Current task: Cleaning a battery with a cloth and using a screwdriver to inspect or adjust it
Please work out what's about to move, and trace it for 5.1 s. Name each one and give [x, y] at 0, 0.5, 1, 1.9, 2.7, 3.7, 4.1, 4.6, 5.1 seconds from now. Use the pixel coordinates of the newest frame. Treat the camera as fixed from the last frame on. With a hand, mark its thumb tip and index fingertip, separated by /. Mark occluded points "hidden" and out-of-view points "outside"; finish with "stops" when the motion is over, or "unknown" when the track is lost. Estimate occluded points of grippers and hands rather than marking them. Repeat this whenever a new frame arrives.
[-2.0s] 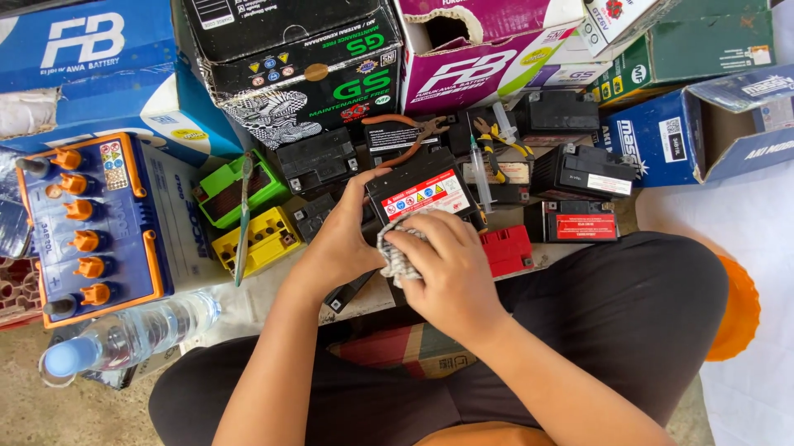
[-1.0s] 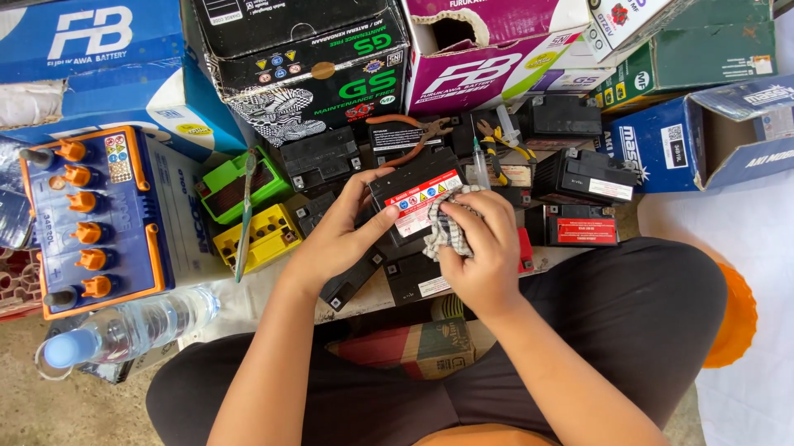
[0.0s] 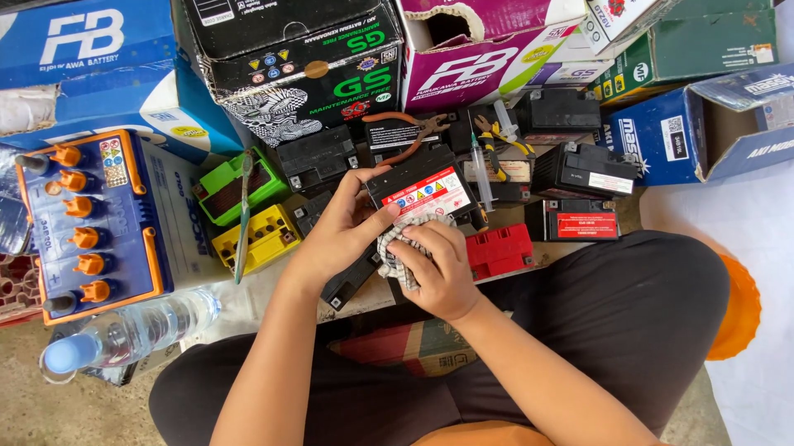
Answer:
white checked cloth: [404, 248] [417, 244] [452, 234] [428, 257] [425, 260] [433, 194] [392, 181] [399, 165] [372, 227]
left hand: [396, 214]/[389, 175] [396, 214]/[390, 175] [400, 214]/[392, 176] [399, 214]/[390, 180] [400, 215]/[389, 178] [397, 218]/[387, 176] [417, 256]/[381, 172] [414, 252]/[353, 148] [407, 261]/[374, 161]
right hand: [405, 254]/[384, 244] [416, 250]/[409, 244] [449, 237]/[458, 237] [424, 251]/[424, 252] [419, 258]/[410, 253] [438, 191]/[428, 158] [401, 187]/[390, 161] [411, 175]/[408, 148] [389, 248]/[371, 217]

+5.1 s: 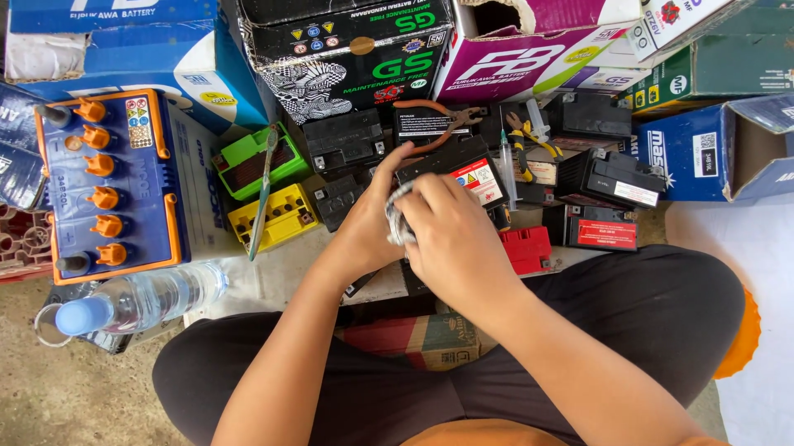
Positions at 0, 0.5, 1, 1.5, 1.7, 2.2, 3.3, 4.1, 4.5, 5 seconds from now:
white checked cloth: [399, 217] [392, 189] [482, 206] [401, 183] [421, 210] [423, 153] [401, 172] [412, 159] [460, 171] [405, 179]
left hand: [428, 255]/[405, 150] [429, 249]/[414, 165] stops
right hand: [413, 240]/[400, 206] [405, 198]/[395, 170] [491, 209]/[484, 177] [412, 203]/[408, 170] [437, 227]/[425, 193] [436, 169]/[436, 140] [409, 186]/[408, 155] [425, 173]/[423, 145] [470, 186]/[469, 154] [416, 193]/[413, 163]

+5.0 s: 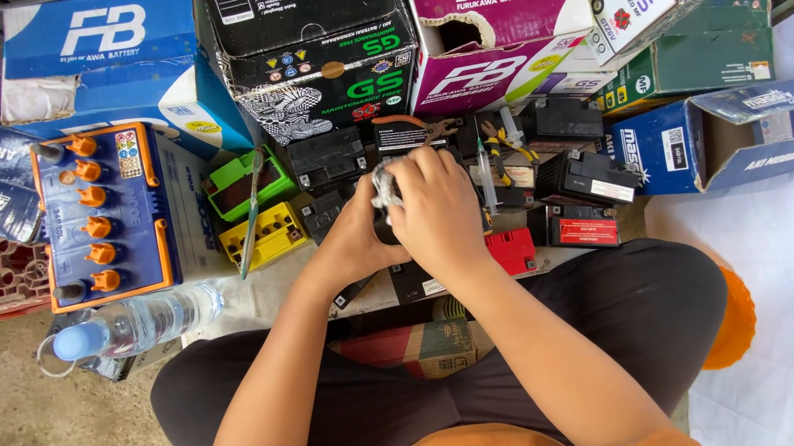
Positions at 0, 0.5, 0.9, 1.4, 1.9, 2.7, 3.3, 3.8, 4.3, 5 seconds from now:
white checked cloth: [386, 188] [419, 147] [400, 204] [413, 160] [431, 207] [401, 201] [390, 184] [447, 176] [381, 209] [385, 176]
right hand: [398, 201]/[392, 173] [430, 162]/[431, 135] [415, 215]/[403, 191] [426, 175]/[425, 147] [444, 215]/[434, 191] [419, 212]/[410, 188] [402, 196]/[398, 169] [451, 194]/[449, 162] [394, 222]/[382, 195] [395, 189]/[391, 160]

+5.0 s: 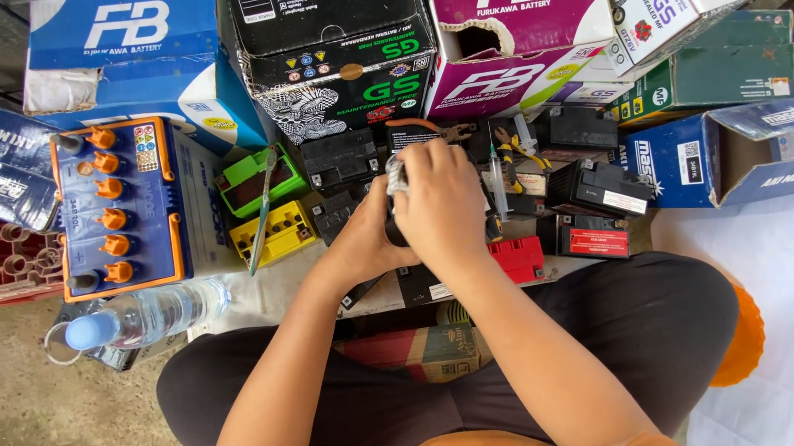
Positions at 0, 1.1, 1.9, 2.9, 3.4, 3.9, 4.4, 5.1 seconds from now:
white checked cloth: [397, 177] [395, 214] [399, 215] [450, 184] [398, 215] [421, 185] [461, 190] [440, 213]
right hand: [407, 191]/[404, 162] [409, 228]/[399, 199] [412, 230]/[403, 201] [460, 200]/[456, 171] [412, 230]/[402, 201] [435, 202]/[432, 171] [474, 201]/[468, 175] [450, 225]/[444, 197]

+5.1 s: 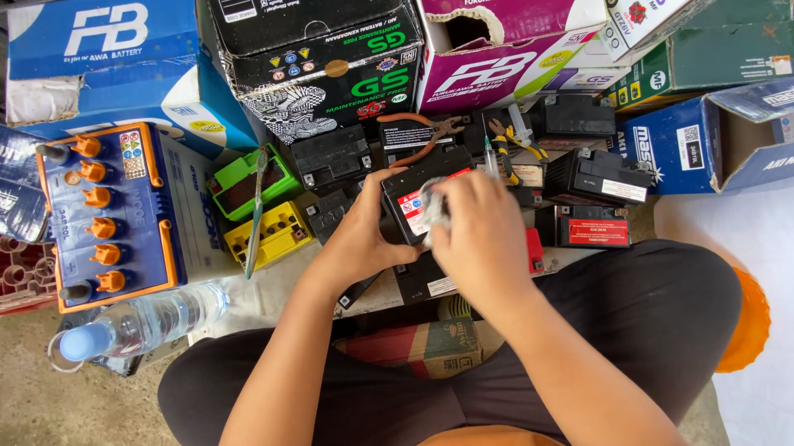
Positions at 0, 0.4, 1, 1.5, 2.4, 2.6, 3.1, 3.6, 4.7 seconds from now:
black battery with red and white warning label: [431, 198] [432, 198] [432, 197] [431, 199] [432, 198] [431, 196] [434, 195] [439, 203] [448, 197]
white checked cloth: [434, 208] [396, 200] [401, 177] [445, 179] [469, 184] [461, 193] [503, 214] [502, 232] [528, 218]
left hand: [418, 254]/[402, 177] [423, 254]/[404, 175] [419, 256]/[399, 175] [421, 253]/[402, 177] [432, 247]/[400, 163] [415, 203]/[383, 164] [418, 204]/[389, 164] [424, 218]/[406, 173] [442, 230]/[434, 203]
right hand: [445, 220]/[438, 192] [413, 215]/[405, 189] [415, 191]/[413, 162] [448, 196]/[446, 164] [477, 198]/[472, 165] [470, 208]/[465, 178] [488, 201]/[493, 161] [484, 216]/[492, 188] [525, 203]/[546, 173]

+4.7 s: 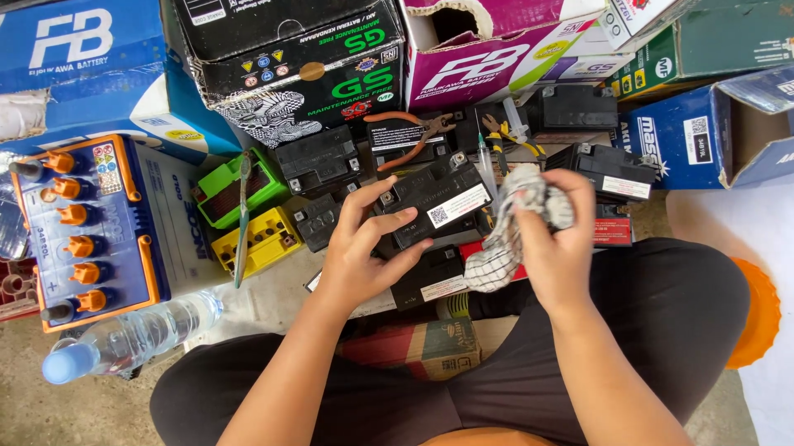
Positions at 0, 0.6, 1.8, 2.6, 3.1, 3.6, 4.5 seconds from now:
white checked cloth: [515, 223] [448, 201] [276, 304] [292, 292] [294, 302] [294, 309] [273, 284]
screwdriver with black and orange handle: hidden hidden [472, 219] [472, 219] [478, 216] [484, 214] [560, 72]
left hand: [425, 237]/[413, 210] [422, 234]/[411, 209] [295, 333]/[275, 315] [318, 312]/[292, 276] [304, 315]/[292, 271] [310, 307]/[298, 272] [431, 241]/[402, 167]
right hand: [511, 207]/[532, 176] [457, 213]/[442, 186] [443, 314]/[427, 286] [526, 215]/[527, 194] [470, 239]/[474, 205] [484, 227]/[485, 205] [687, 8]/outside

